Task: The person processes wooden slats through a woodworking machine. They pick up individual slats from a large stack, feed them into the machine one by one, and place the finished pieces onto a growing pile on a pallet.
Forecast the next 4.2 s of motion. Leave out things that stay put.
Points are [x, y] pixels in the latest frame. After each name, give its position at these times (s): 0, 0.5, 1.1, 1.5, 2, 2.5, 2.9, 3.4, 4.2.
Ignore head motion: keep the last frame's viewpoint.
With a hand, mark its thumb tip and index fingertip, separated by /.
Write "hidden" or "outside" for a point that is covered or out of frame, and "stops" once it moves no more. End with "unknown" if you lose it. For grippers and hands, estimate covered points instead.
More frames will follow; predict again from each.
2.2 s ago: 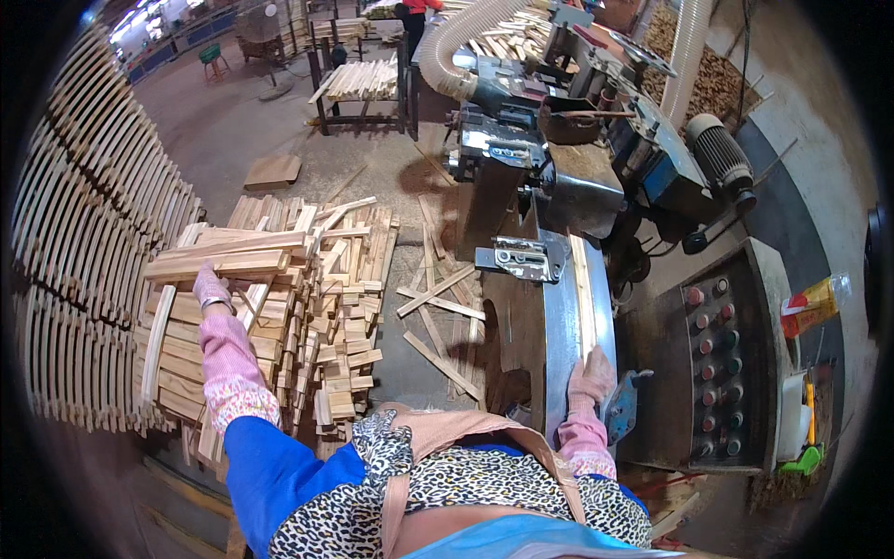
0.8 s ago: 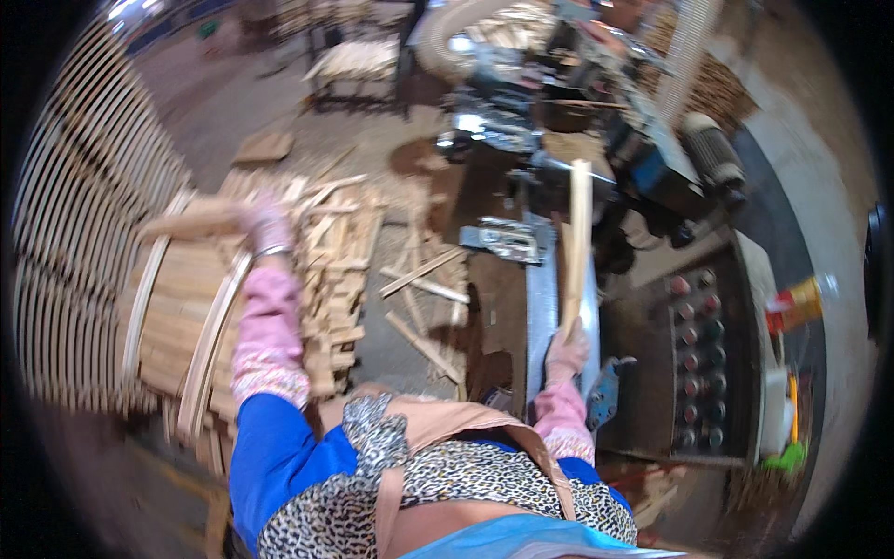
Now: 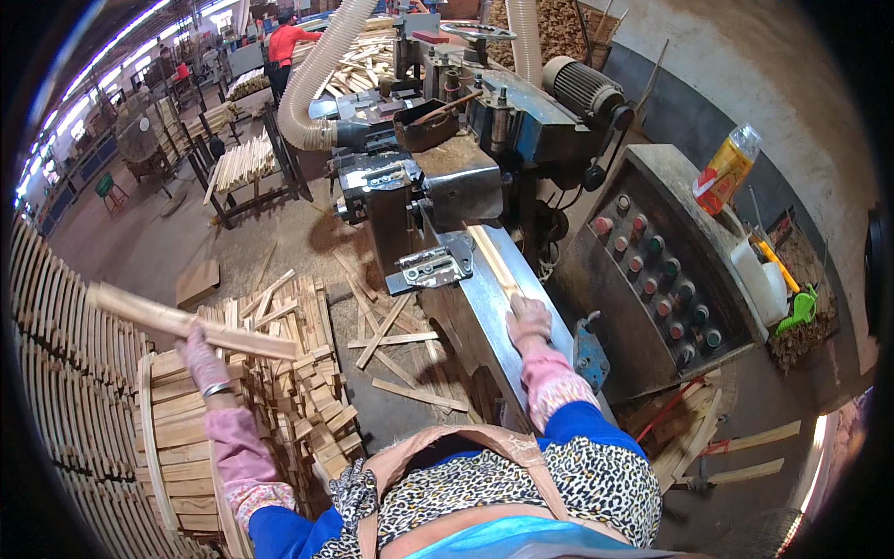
pair of wooden slats: [494, 261] [476, 244] hidden hidden hidden hidden hidden hidden hidden
pair of wooden slats: [193, 324] [434, 291] [511, 237] [526, 336] [496, 277] [464, 264] hidden hidden hidden
pair of curved wooden slats: [151, 440] [151, 440] [151, 440] [151, 440] [144, 439] [118, 408] [452, 281] [508, 248] [510, 290]
pair of curved wooden slats: [221, 496] [221, 496] [221, 496] [221, 496] [221, 496] [221, 496] [221, 496] [221, 496] [197, 489]
left hand: [198, 320]/[189, 326] [407, 342]/[392, 318] [251, 343]/[227, 332] [196, 370]/[194, 368] [153, 447]/[132, 447] [175, 382]/[174, 374] [434, 343]/[420, 325] [411, 364]/[398, 345] [228, 430]/[209, 416]
right hand: [510, 314]/[516, 302] [498, 386]/[503, 360] [525, 302]/[537, 286] [563, 398]/[572, 381] [531, 310]/[543, 295] [354, 348]/[342, 322] [484, 370]/[491, 332] [529, 321]/[545, 306] [539, 346]/[543, 330]

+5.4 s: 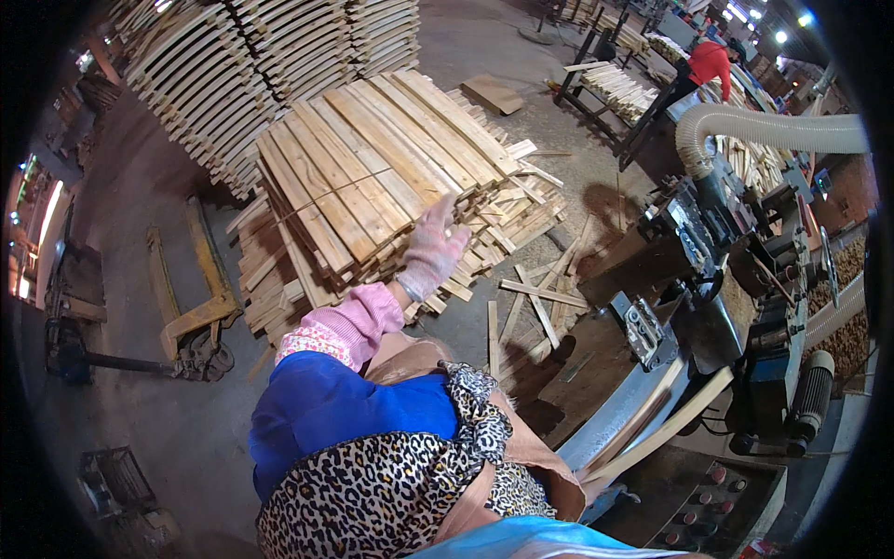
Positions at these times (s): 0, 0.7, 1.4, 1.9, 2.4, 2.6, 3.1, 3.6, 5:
pair of curved wooden slats: [664, 430] [620, 438] [661, 390] hidden hidden hidden hidden hidden hidden
wooden slat: [303, 203] [304, 203] [495, 199] [627, 433] [657, 389] hidden hidden hidden hidden
pair of wooden slats: [321, 193] [321, 193] [321, 193] [322, 195] [394, 167] [566, 214] [654, 408] [629, 414] hidden
pair of wooden slats: hidden hidden hidden hidden hidden hidden [338, 184] [334, 178] [640, 428]
left hand: [466, 232]/[452, 199] [294, 191]/[281, 197] [504, 226]/[503, 209] [326, 176]/[295, 176] [420, 182]/[415, 173] [549, 289]/[548, 262] [490, 276]/[488, 264] [359, 155]/[323, 140] [518, 297]/[520, 291]
right hand: [598, 458]/[620, 461] [562, 484]/[578, 485] [560, 321]/[563, 296] [567, 483]/[584, 478] [601, 331]/[614, 315] [540, 338]/[576, 312] [592, 454]/[615, 458] [565, 468]/[587, 466] [565, 475]/[584, 477]

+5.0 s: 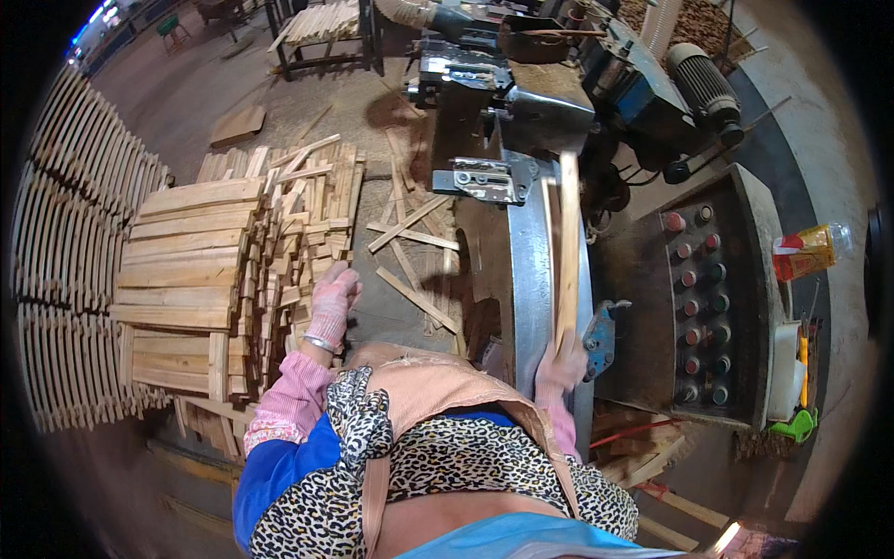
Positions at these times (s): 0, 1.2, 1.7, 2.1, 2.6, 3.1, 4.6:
pair of wooden slats: [567, 252] [548, 203] [541, 175] hidden hidden hidden hidden
pair of wooden slats: [170, 317] [157, 285] [491, 210] [578, 206] [551, 256] [559, 232] hidden
wooden-handled oil brush: [563, 32] [563, 32] [563, 32] [563, 32] [563, 32] hidden [569, 3]
left hand: [354, 271]/[354, 264] [183, 275]/[178, 270] [414, 262]/[408, 243] [349, 272]/[342, 260] [170, 277]/[140, 286] [175, 293]/[163, 316] [169, 315]/[161, 340]
right hand: [552, 341]/[569, 327] [549, 258]/[557, 245] [507, 333]/[527, 308] [554, 305]/[574, 291] [546, 356]/[564, 341] [561, 307]/[583, 293] [570, 10]/[576, 15]

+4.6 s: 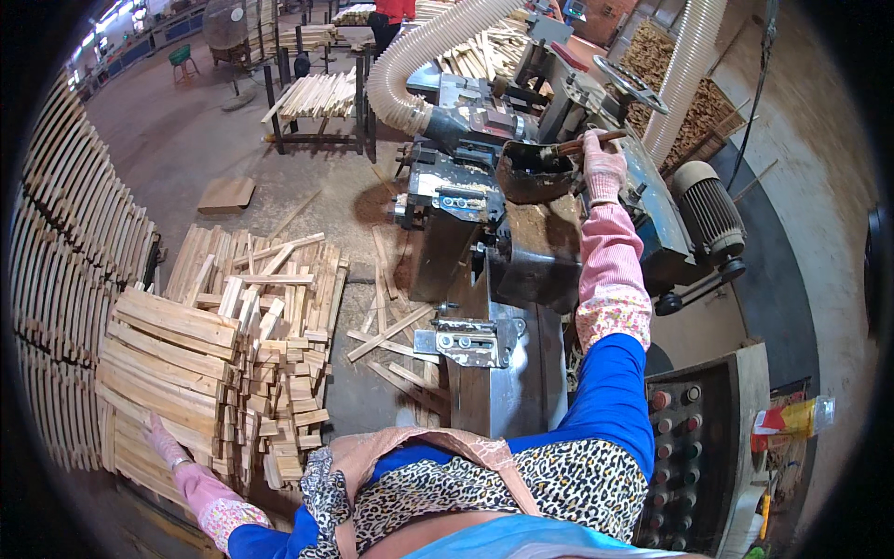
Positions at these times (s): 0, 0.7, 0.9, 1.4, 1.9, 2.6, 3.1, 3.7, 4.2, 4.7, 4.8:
wooden-handled oil brush: [584, 143] [543, 374] [530, 420] [606, 330] hidden hidden hidden hidden hidden hidden hidden
pair of wooden slats: [154, 416] [154, 416] [154, 416] [154, 416] [146, 413] [518, 409] [534, 428] [568, 334] [526, 450] [536, 373] [533, 387]
pair of wooden slats: hidden hidden hidden hidden hidden [161, 406] [161, 406] [161, 406] [157, 400] [159, 387] [188, 375]
left hand: [150, 413]/[141, 429] [155, 401]/[147, 415] [156, 408]/[144, 421] [151, 407]/[152, 414] [141, 409]/[142, 398] [397, 439]/[400, 415] [358, 427]/[351, 408] [289, 412]/[271, 390] [140, 391]/[147, 399] [153, 375]/[154, 367] [193, 361]/[190, 350]
right hand: [581, 137]/[585, 141] [562, 354]/[569, 348] [565, 399]/[571, 399] [647, 297]/[645, 291] [478, 206]/[484, 195] [476, 506]/[515, 492] [500, 511]/[534, 494] [532, 418]/[556, 411] [519, 526]/[535, 516] [526, 415]/[535, 412] [476, 407]/[487, 391]

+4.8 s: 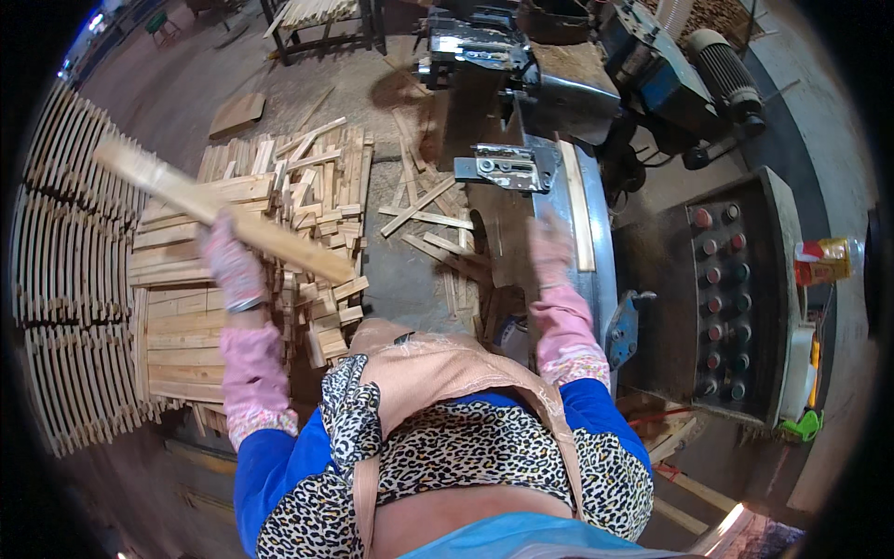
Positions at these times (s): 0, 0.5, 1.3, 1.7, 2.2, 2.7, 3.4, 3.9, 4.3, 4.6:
pair of wooden slats: [223, 212] [576, 270] [600, 227] [584, 244] [574, 192] [552, 167] hidden hidden hidden hidden
pair of wooden slats: hidden [193, 270] [193, 270] [193, 270] [186, 272] [254, 175] [610, 164] [575, 284] [579, 204] [576, 189]
pair of wooden slats: hidden hidden hidden hidden [204, 194] [204, 194] [204, 194] [207, 206] [188, 92] [334, 76]
left hand: [227, 212]/[223, 208] [423, 245]/[419, 232] [278, 246]/[264, 241] [252, 245]/[238, 237] [188, 278]/[183, 275] [328, 217]/[316, 205] [350, 208]/[338, 193] [249, 213]/[241, 181] [196, 113]/[191, 100] [284, 14]/outside
right hand: [524, 229]/[533, 213] [562, 364]/[584, 344] [579, 316]/[599, 302] [572, 334]/[588, 317] [572, 249]/[578, 247] [374, 276]/[365, 231] [590, 245]/[611, 234] [566, 369]/[580, 356] [581, 268]/[592, 256] [492, 228]/[522, 191]

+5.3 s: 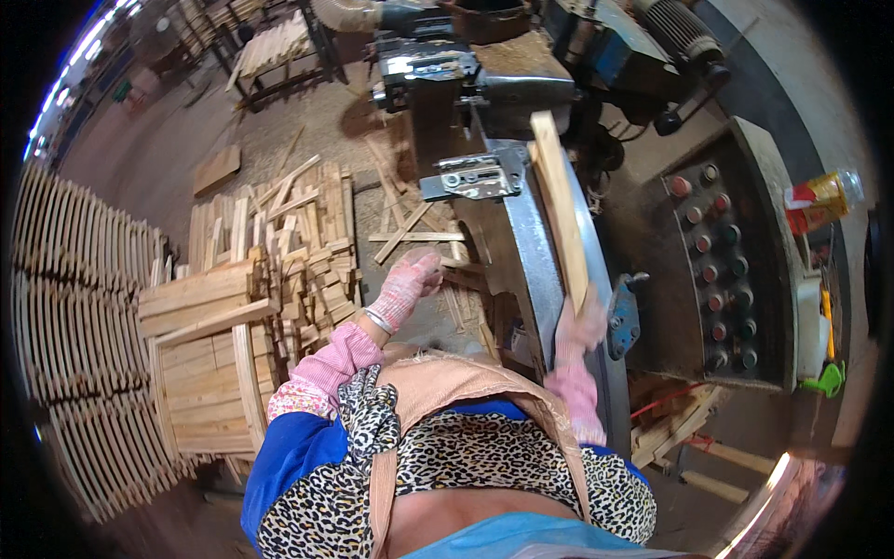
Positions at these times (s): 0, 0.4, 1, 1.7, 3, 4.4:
pair of wooden slats: [562, 210] [553, 189] [553, 203] [534, 154] hidden hidden
curved wooden slat: [214, 323] [214, 323] [224, 336] [499, 179] hidden hidden
pale wooden slat: hidden hidden [184, 319] [176, 326] [555, 198] hidden
pair of wooden slats: hidden hidden [200, 290] [200, 290] [202, 293] [552, 154]
left hand: [439, 252]/[441, 248] [249, 260]/[224, 258] [198, 322]/[208, 328] [210, 296]/[184, 307] [197, 300]/[206, 305] [214, 241]/[202, 252]
right hand: [571, 301]/[596, 285] [568, 279]/[583, 264] [572, 267]/[578, 260] [527, 264]/[529, 244] [569, 259]/[574, 242] [555, 250]/[571, 232]

